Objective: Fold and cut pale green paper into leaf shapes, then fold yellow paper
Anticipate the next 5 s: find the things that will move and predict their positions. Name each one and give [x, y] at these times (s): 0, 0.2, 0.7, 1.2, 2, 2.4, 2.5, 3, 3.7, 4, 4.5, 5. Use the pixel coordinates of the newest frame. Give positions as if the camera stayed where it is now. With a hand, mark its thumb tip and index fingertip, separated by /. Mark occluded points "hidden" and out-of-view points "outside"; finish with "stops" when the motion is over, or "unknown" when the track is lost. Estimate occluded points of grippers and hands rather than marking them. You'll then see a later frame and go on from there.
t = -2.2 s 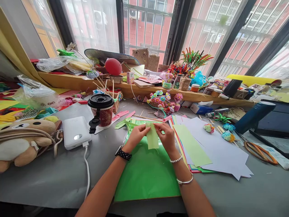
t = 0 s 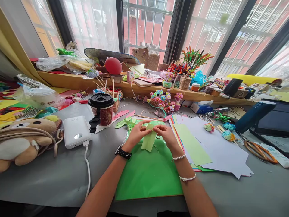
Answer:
small pale green paper piece: [149, 138] [148, 138] [149, 138] [148, 138] [146, 139] [145, 141] [145, 141] [144, 139] [147, 119] [150, 117] [146, 118] [152, 120]
left hand: [153, 130]/[151, 122] [153, 129]/[151, 122] [154, 131]/[151, 123] [154, 131]/[151, 124] [153, 130]/[149, 124] [153, 133]/[149, 126] [153, 132]/[149, 125] [152, 132]/[149, 124] [151, 126]/[145, 120] stops
right hand: [153, 129]/[153, 130] [153, 129]/[154, 130] [153, 129]/[154, 130] [154, 128]/[154, 130] [153, 128]/[155, 134] [154, 128]/[156, 134] [154, 127]/[157, 134] [152, 130]/[155, 134] [153, 128]/[153, 130] [152, 128]/[149, 130] [157, 125]/[155, 122] [153, 132]/[150, 131]

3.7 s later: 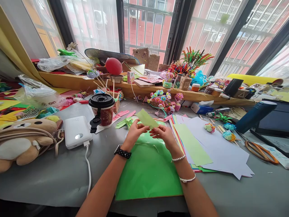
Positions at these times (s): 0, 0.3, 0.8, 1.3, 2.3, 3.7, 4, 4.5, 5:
small pale green paper piece: [147, 119] [151, 118] [147, 118] [152, 120] [153, 120] [151, 119] [150, 120] [156, 120] [158, 119]
left hand: [151, 127]/[146, 121] [151, 126]/[145, 120] [150, 126]/[144, 119] [151, 129]/[146, 120] [153, 130]/[147, 120] [154, 132]/[148, 122] [154, 132]/[148, 124] [155, 133]/[148, 125] [156, 134]/[149, 125]
right hand: [153, 128]/[153, 130] [152, 129]/[150, 131] [157, 125]/[155, 123] [153, 132]/[151, 131] [153, 130]/[154, 131] [154, 127]/[154, 131] [152, 128]/[153, 131] [153, 127]/[153, 131] [156, 126]/[156, 131]

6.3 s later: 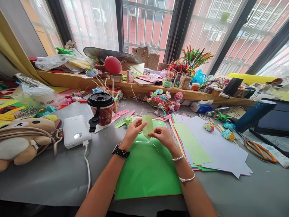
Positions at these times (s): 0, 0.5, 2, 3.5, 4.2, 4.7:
small pale green paper piece: [148, 126] [150, 132] [150, 133] [151, 135] stops
left hand: [148, 123]/[147, 120] [154, 129]/[153, 127] [151, 124]/[146, 131] [154, 129]/[152, 135] [155, 130]/[154, 133] [156, 132]/[154, 135]
right hand: [148, 133]/[155, 137] [155, 125]/[155, 122] [155, 128]/[150, 122] [155, 125]/[154, 127] [155, 125]/[155, 127] [156, 125]/[157, 129]

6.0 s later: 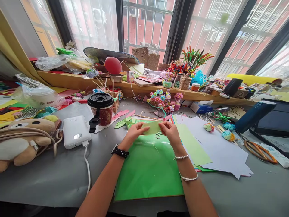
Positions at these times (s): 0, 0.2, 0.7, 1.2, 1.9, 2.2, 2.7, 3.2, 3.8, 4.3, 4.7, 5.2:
small pale green paper piece: [153, 128] [156, 115] [147, 117] [152, 119] [153, 119] [153, 118] [153, 118] [152, 117] [153, 117] [150, 118] stops
left hand: [151, 127]/[150, 128] [151, 125]/[150, 124] [149, 124]/[149, 125] [152, 127]/[150, 125] [153, 129]/[148, 120] [153, 130]/[148, 121] [153, 130]/[148, 121] [153, 129]/[147, 120] [153, 128]/[148, 121] [152, 127]/[147, 120] [152, 129]/[149, 121] [153, 129]/[149, 121]
right hand: [159, 124]/[160, 128] [159, 123]/[160, 125] [158, 123]/[153, 128] [154, 130]/[151, 129] [154, 127]/[154, 128] [154, 127]/[154, 128] [154, 126]/[155, 128] [154, 126]/[155, 125] [154, 126]/[154, 129] [153, 127]/[154, 130] [153, 127]/[155, 131] [152, 128]/[155, 132]

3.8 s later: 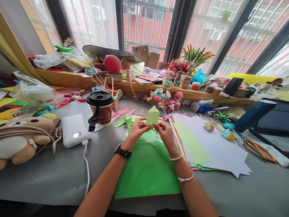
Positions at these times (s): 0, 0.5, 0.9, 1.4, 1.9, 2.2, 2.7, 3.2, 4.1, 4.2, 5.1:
small pale green paper piece: [153, 116] [150, 117] [149, 118] [149, 119] [146, 117] [145, 119] [143, 119] [145, 120] [147, 123] [144, 120] [150, 125]
left hand: [153, 126]/[148, 120] [152, 126]/[146, 119] [152, 128]/[148, 120] [153, 128]/[149, 120] [150, 125]/[146, 119] [151, 126]/[147, 119] [150, 125]/[145, 120] [151, 127]/[146, 121] [152, 128]/[148, 122] [151, 127]/[146, 120] [146, 124]/[144, 124]
right hand: [154, 125]/[154, 128] [153, 126]/[154, 129] [153, 126]/[155, 130] [152, 127]/[155, 131] [149, 129]/[149, 132] [149, 130]/[151, 134] [150, 129]/[151, 130] [151, 127]/[152, 129] [157, 122]/[157, 129] [157, 122]/[156, 129] [156, 126]/[155, 127]

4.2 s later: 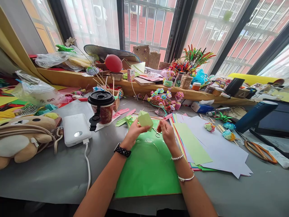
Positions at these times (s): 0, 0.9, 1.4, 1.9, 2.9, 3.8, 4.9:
small pale green paper piece: [145, 120] [151, 125] [152, 126] [152, 126] [152, 128] stops
left hand: [152, 126]/[147, 120] [147, 123]/[145, 124] [148, 125]/[150, 121] [148, 122]/[150, 123] [150, 126]/[151, 125] [150, 126]/[150, 126] [151, 126]/[152, 127]
right hand: [158, 122]/[157, 128] [157, 126]/[156, 127] [159, 125]/[155, 122] [159, 125]/[155, 123] [157, 125]/[155, 127] stops

